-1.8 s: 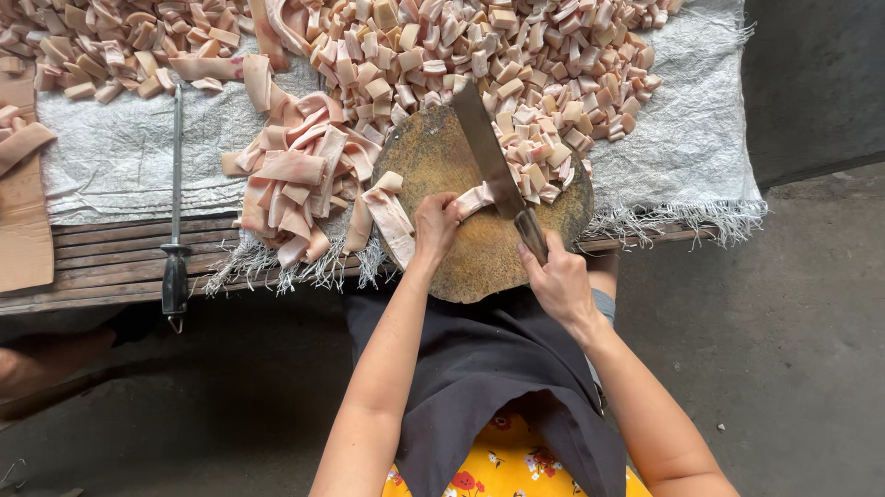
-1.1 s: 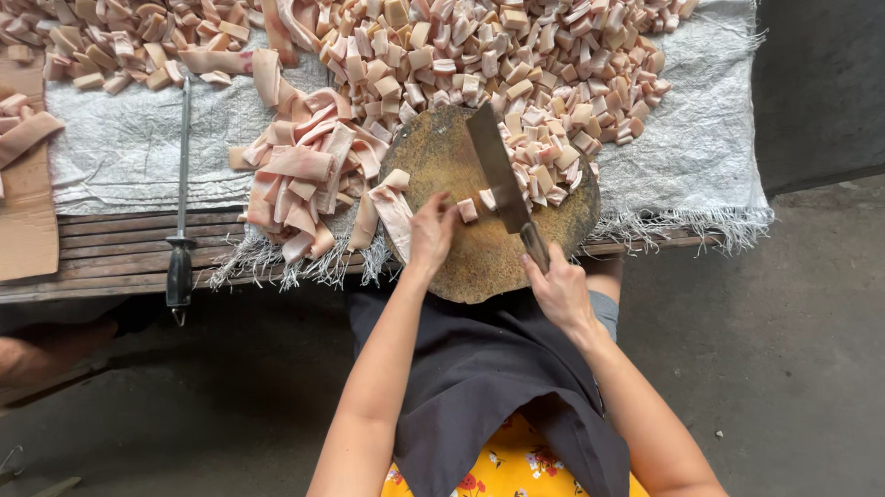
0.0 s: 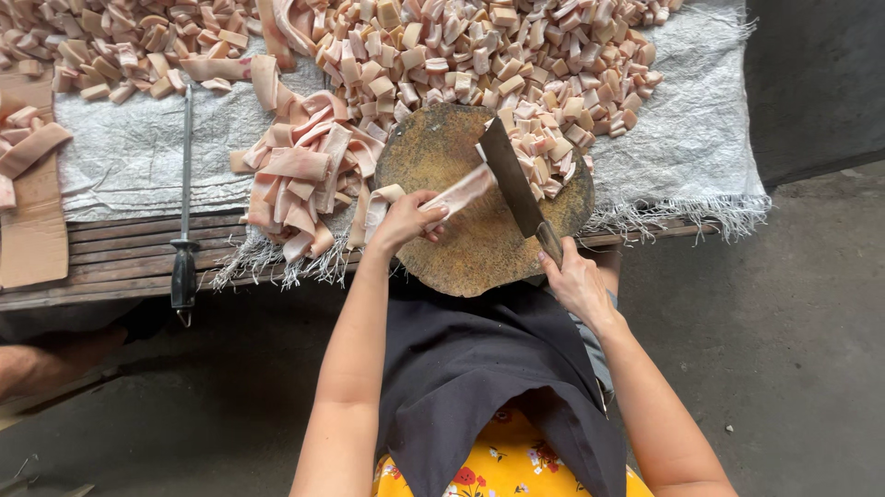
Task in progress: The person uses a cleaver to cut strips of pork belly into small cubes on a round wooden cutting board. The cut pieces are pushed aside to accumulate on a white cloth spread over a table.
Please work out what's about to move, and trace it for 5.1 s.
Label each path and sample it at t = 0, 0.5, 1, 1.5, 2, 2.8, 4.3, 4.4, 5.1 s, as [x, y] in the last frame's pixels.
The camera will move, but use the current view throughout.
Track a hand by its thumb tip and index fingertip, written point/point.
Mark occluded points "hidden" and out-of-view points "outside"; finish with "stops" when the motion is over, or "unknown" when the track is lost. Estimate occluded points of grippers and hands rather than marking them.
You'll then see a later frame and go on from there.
steel cleaver: [519, 189] [512, 132] [508, 194] [482, 191] [509, 134] [493, 129] [492, 178] [472, 204] [518, 194]
pork belly strip: [455, 195] [456, 207] [446, 211] [457, 214] [460, 206] [460, 203] [455, 207] [454, 210] hidden
left hand: [442, 211]/[438, 197] [424, 217]/[419, 211] [421, 216]/[417, 209] [433, 219]/[428, 212] [442, 212]/[439, 207] [447, 208]/[442, 204] [354, 209]/[350, 190] [348, 218]/[346, 193] [394, 183]/[397, 177]
right hand: [542, 255]/[558, 252] [528, 239]/[545, 226] [532, 254]/[540, 256] [508, 249]/[527, 239] [530, 238]/[544, 229] [518, 237]/[532, 227] [522, 262]/[532, 259] [510, 272]/[523, 267] [546, 262]/[564, 262]

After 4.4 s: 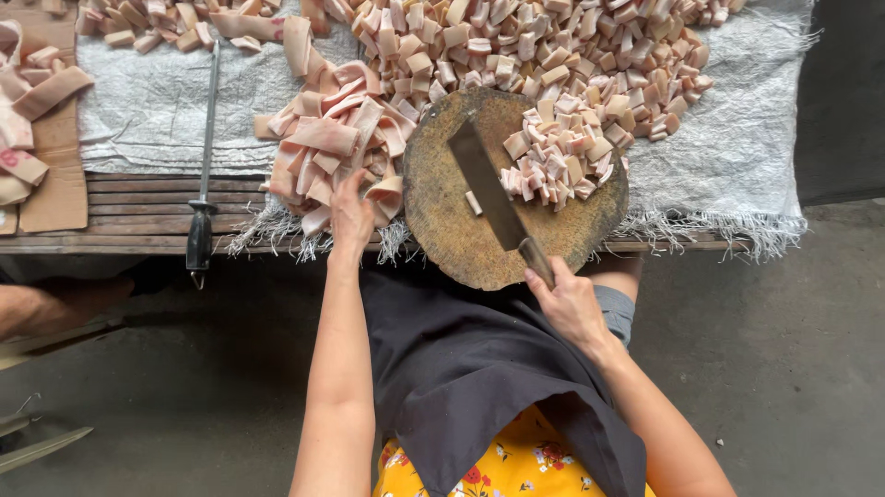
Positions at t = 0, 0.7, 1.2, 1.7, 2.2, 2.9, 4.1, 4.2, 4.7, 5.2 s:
steel cleaver: [494, 197] [541, 190] [544, 174] [511, 176] [532, 139] [521, 131] [506, 180] [513, 186] [499, 153] [514, 154]
pork belly strip: [386, 193] [421, 191] [486, 197] [476, 200] [475, 200] [480, 198] [478, 198] [479, 200] [494, 195] [483, 195]
left hand: [361, 201]/[361, 174] [416, 171]/[419, 164] [449, 209]/[446, 202] [438, 211]/[434, 207] [437, 212]/[433, 206] [446, 209]/[442, 202] [461, 203]/[458, 201] [461, 202]/[459, 199] [474, 200]/[471, 197] [466, 192]/[465, 184]
right hand: [528, 272]/[540, 268] [564, 263]/[582, 264] [561, 248]/[575, 236] [534, 243]/[550, 235] [549, 238]/[561, 231] [543, 240]/[557, 223] [533, 249]/[551, 248] [542, 250]/[556, 255] [523, 243]/[541, 235] [541, 243]/[552, 236]

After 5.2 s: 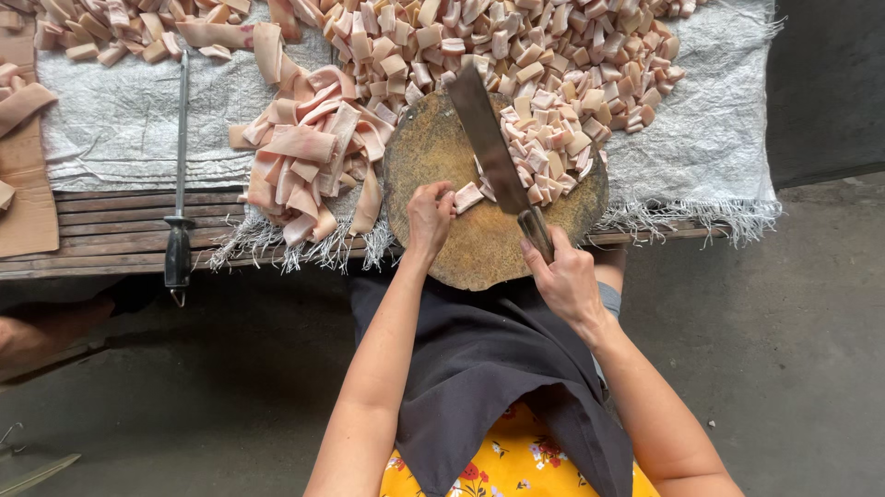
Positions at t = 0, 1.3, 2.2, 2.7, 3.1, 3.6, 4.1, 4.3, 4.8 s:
steel cleaver: [495, 155] [605, 165] [610, 105] [633, 118] [624, 162] [626, 163] [586, 165] [574, 173] [573, 182]
bunch of pork cubes: [546, 148] [564, 127] outside outside outside outside hidden hidden hidden
left hand: [450, 194]/[448, 185] [575, 184]/[565, 139] outside [525, 98]/[539, 50] [526, 86]/[535, 74] [509, 51]/[522, 49] [311, 111]/[312, 113] [323, 145]/[304, 123] [352, 180]/[352, 154]
right hand: [525, 243]/[536, 235] [578, 237]/[588, 245] [593, 178]/[602, 178] [612, 209]/[622, 206] [604, 234]/[614, 236] [603, 237]/[615, 239] [586, 243]/[595, 242] [577, 254]/[585, 254] [579, 252]/[593, 252]

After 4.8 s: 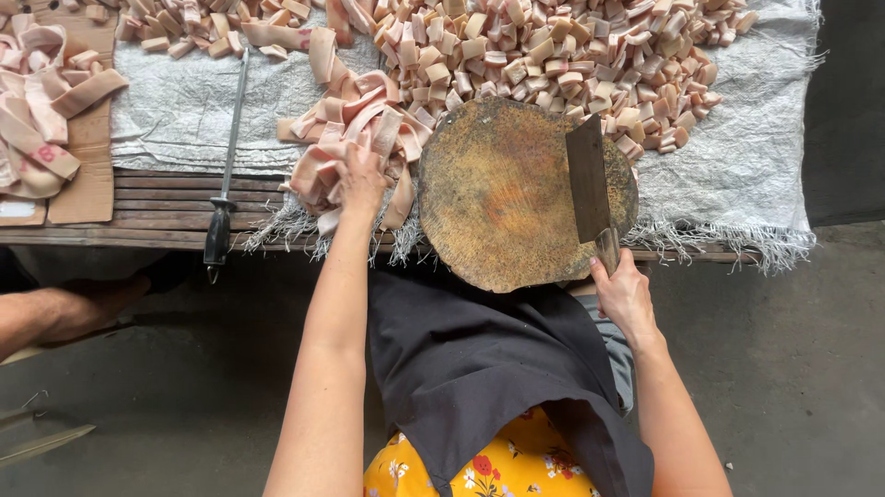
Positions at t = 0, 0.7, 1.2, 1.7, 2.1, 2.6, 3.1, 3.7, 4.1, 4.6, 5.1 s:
steel cleaver: [592, 193] [597, 195] [593, 193] [597, 196] [616, 196] [574, 174] [539, 185] [543, 154] [548, 160] [524, 187] [573, 118]
long pork belly strip: [362, 127] [362, 127] [362, 121] [486, 124] [528, 205] [486, 205] [485, 206] [491, 200] [480, 203] stops
left hand: [380, 178]/[383, 153] [387, 186]/[361, 153] [353, 153]/[342, 149] [463, 157]/[476, 121] [483, 241]/[481, 215] [437, 209]/[429, 205] [434, 212]/[427, 205] [443, 210]/[437, 204] stops
right hand: [593, 261]/[607, 263] [594, 265]/[609, 270] [590, 262]/[608, 264] [599, 264]/[609, 265] [606, 265]/[617, 272] [581, 252]/[595, 247] [549, 247]/[569, 245] [549, 236]/[568, 234] [561, 230]/[574, 229] [545, 239]/[564, 235] [575, 221]/[586, 222]

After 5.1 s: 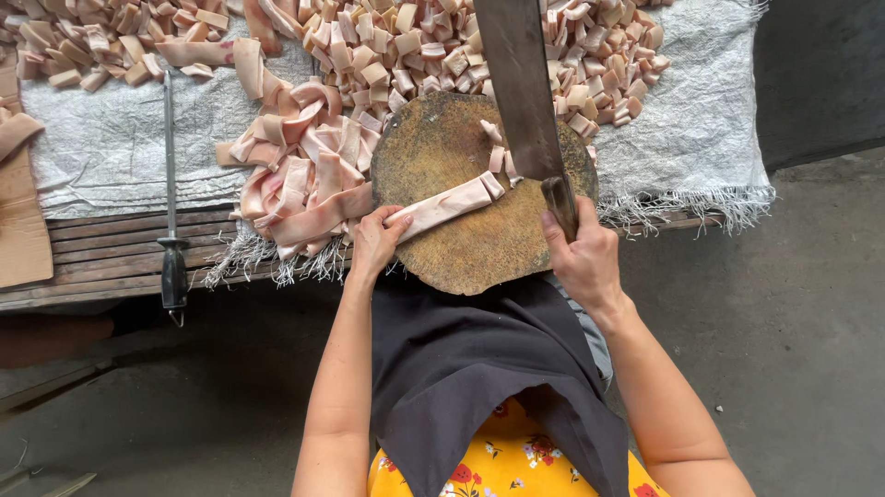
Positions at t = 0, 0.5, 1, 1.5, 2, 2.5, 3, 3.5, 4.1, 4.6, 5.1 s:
steel cleaver: [528, 110] [507, 171] [486, 153] [515, 151] [480, 177] [513, 115] [506, 165] [474, 186] [488, 120] [493, 152] [470, 171]
left hand: [409, 217]/[399, 208] [411, 217]/[402, 210] [422, 214]/[414, 208] [423, 209]/[412, 203] [425, 213]/[415, 210] [435, 202]/[424, 197] [433, 203]/[423, 195] [437, 203]/[426, 198] [437, 200]/[427, 193] [439, 194]/[433, 189] [439, 193]/[430, 188]
right hand: [543, 217]/[555, 216] [531, 232]/[545, 231] [513, 234]/[533, 227] [534, 226]/[545, 226] [504, 243]/[524, 240] [530, 227]/[544, 219] [528, 236]/[535, 241] [501, 247]/[519, 241] [508, 234]/[520, 228] [517, 233]/[529, 229] [499, 243]/[517, 240]

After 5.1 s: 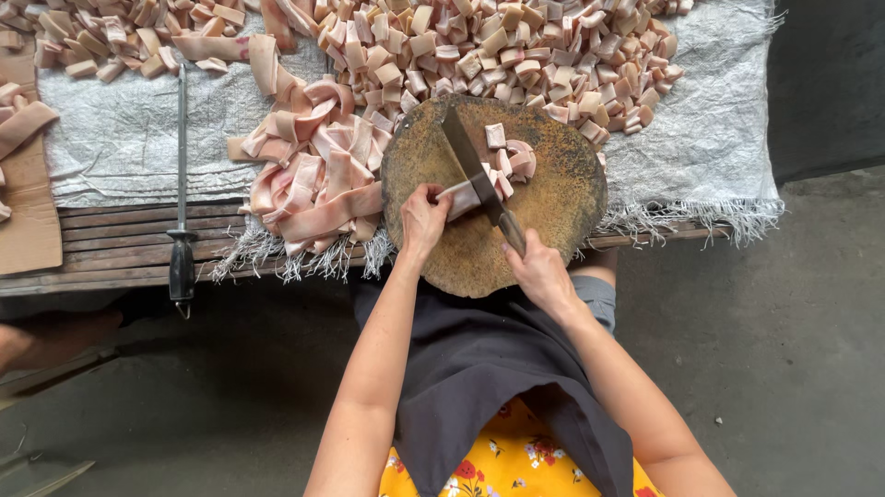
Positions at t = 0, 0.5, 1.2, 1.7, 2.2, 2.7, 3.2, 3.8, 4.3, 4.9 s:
steel cleaver: [478, 177] [512, 121] [509, 120] [489, 171] [460, 192] [522, 161] [508, 164] [533, 177] stops
long pork belly strip: [332, 211] [332, 211] [332, 211] [332, 211] [332, 211] [332, 211] [332, 211] [328, 206] [470, 211] [449, 203]
left hand: [447, 197]/[438, 192] [459, 199]/[449, 192] [453, 197]/[441, 186] [462, 196]/[455, 192] [440, 197]/[436, 186] [464, 196]/[456, 180] [354, 196]/[348, 177] [330, 212]/[310, 193] [456, 196]/[440, 207] [411, 197]/[404, 199]
right hand: [505, 248]/[523, 246] [525, 236]/[538, 231] [526, 236]/[539, 227] [513, 237]/[524, 245] [488, 253]/[507, 248] [549, 213]/[539, 226] [532, 247]/[541, 247] [554, 244]/[570, 244] [552, 243]/[568, 241] [547, 245]/[563, 245]

